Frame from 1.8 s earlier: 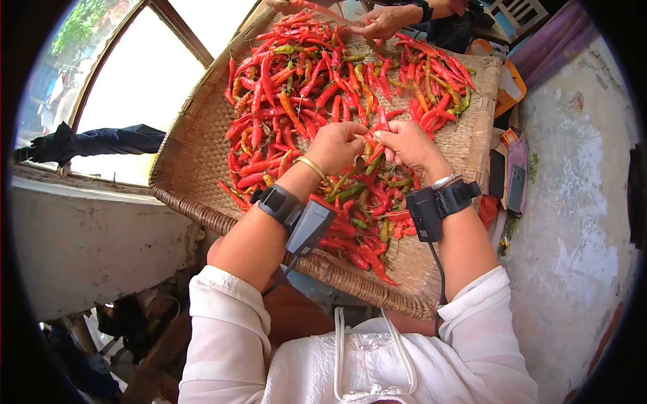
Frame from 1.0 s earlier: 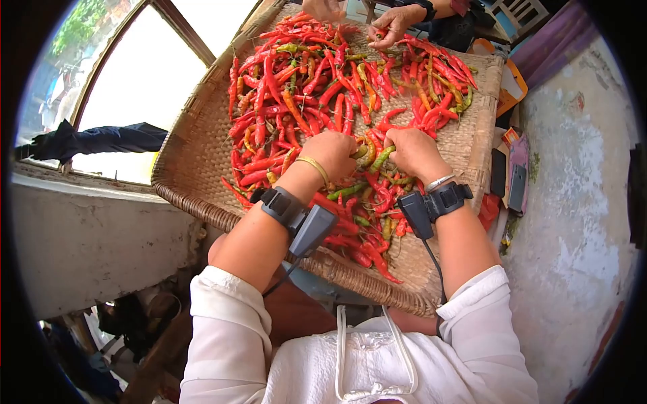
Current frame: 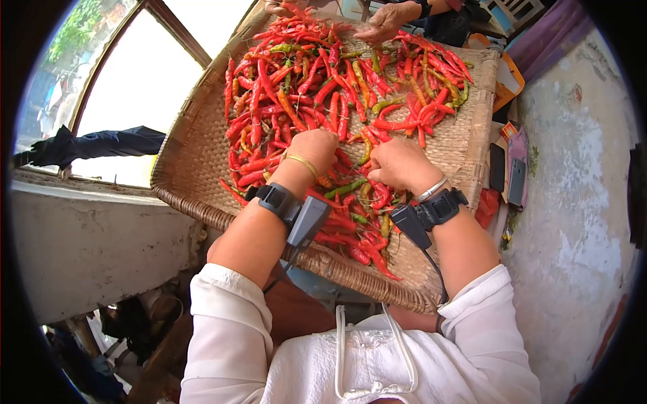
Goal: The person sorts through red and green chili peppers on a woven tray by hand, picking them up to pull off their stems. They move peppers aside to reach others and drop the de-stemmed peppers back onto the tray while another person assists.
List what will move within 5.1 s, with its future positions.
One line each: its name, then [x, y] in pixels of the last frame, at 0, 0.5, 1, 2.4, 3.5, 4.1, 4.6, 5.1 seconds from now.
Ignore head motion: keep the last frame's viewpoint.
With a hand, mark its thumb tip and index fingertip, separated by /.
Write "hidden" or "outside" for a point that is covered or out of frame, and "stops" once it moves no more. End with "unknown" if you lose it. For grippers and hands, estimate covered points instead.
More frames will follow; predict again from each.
bright green chili: [346, 188] [346, 188] [346, 188] [346, 188] [346, 188] [346, 188] [346, 188] [362, 195]
left hand: [331, 160]/[329, 149] [337, 110]/[331, 101] [334, 156]/[337, 145] [322, 156]/[324, 152] [346, 156]/[347, 150] [333, 196]/[330, 183] [338, 191]/[335, 186] [339, 205]/[341, 198]
right hand: [374, 172]/[380, 163] [385, 177]/[382, 172] [390, 106]/[386, 104] [409, 95]/[400, 94] [371, 162]/[376, 163] [374, 137]/[370, 136] [364, 149]/[360, 143] [363, 152]/[362, 146]

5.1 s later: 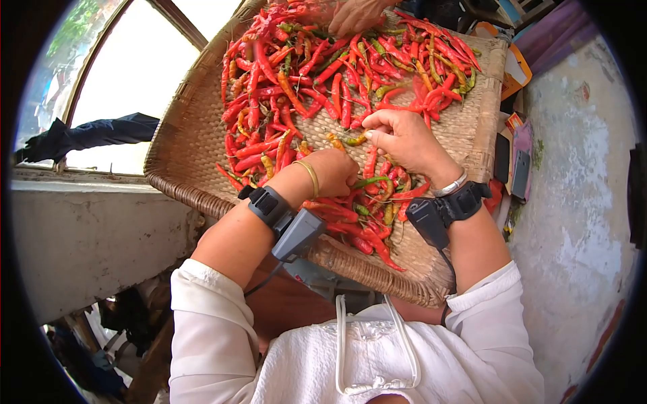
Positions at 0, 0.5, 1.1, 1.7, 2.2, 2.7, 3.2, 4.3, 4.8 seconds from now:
bright green chili: [368, 182] [368, 110] [390, 75] stops
bunch of red chilies: [251, 109] [251, 109] [253, 111] [305, 126] [337, 157] [341, 156] [306, 134] hidden hidden
left hand: [341, 191]/[343, 184] [355, 136]/[353, 130] [258, 91]/[232, 75] [306, 139]/[299, 105] [330, 174]/[349, 139] [327, 172]/[346, 141] [294, 137]/[301, 118] [342, 194]/[338, 177] [350, 176]/[341, 173]
right hand: [369, 137]/[366, 130] [365, 130]/[367, 137] [413, 77]/[402, 79] [358, 126]/[356, 126] [362, 129]/[360, 125] [367, 135]/[367, 129] [367, 157]/[364, 140] [420, 162]/[418, 144] [391, 157]/[388, 143]

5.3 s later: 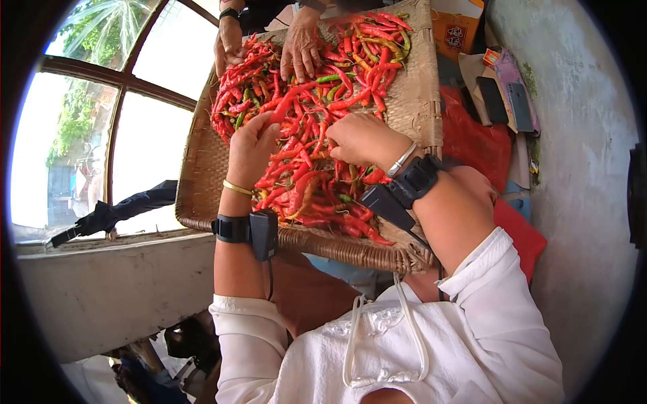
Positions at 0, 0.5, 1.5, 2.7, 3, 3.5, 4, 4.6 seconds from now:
large red chili: hidden hidden hidden [299, 143] [314, 137] hidden hidden hidden
plump red chili: hidden hidden hidden hidden hidden hidden [315, 163] [279, 131]
left hand: [277, 124]/[275, 114] [294, 160]/[294, 153] [300, 155]/[305, 149] [281, 125]/[283, 127] [303, 145]/[299, 146] [303, 170]/[297, 166] [309, 167]/[305, 165] [279, 128]/[279, 134]
right hand: [338, 150]/[341, 144] [338, 147]/[343, 139] [332, 143]/[338, 135] [319, 171]/[326, 166] [332, 158]/[344, 155] [316, 125]/[322, 129] [334, 164]/[332, 154] [307, 115]/[308, 96]

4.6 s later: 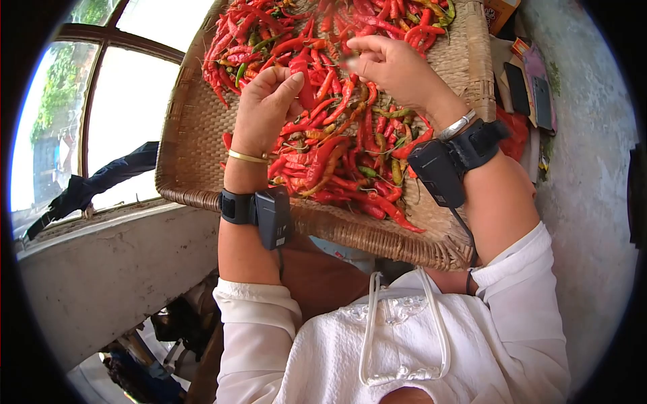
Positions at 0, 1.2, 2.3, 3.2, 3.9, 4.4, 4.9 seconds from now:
thin orange-red chili: hidden [348, 108] [345, 79] [345, 54] stops
left hand: [302, 78]/[300, 85] [348, 121]/[341, 110] [331, 111]/[321, 106] [348, 124]/[356, 114] [311, 53]/[307, 47] [344, 123]/[334, 115] [344, 114]/[333, 111]
right hand: [345, 65]/[345, 43] [355, 96]/[360, 90] [360, 65]/[360, 60] [358, 79]/[356, 75] [359, 71]/[360, 68] [357, 78]/[359, 73] [362, 105]/[357, 93]

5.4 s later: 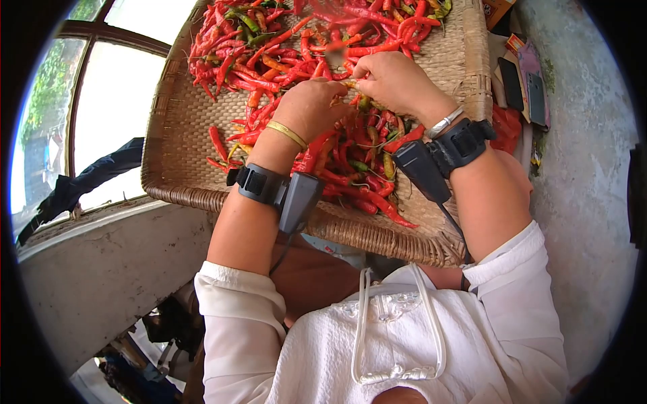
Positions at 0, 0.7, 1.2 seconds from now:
left hand: [349, 107]/[342, 95] [349, 103]/[343, 99] [337, 79]/[336, 74]
right hand: [359, 89]/[358, 82] [374, 103]/[365, 100] [356, 99]/[360, 93]

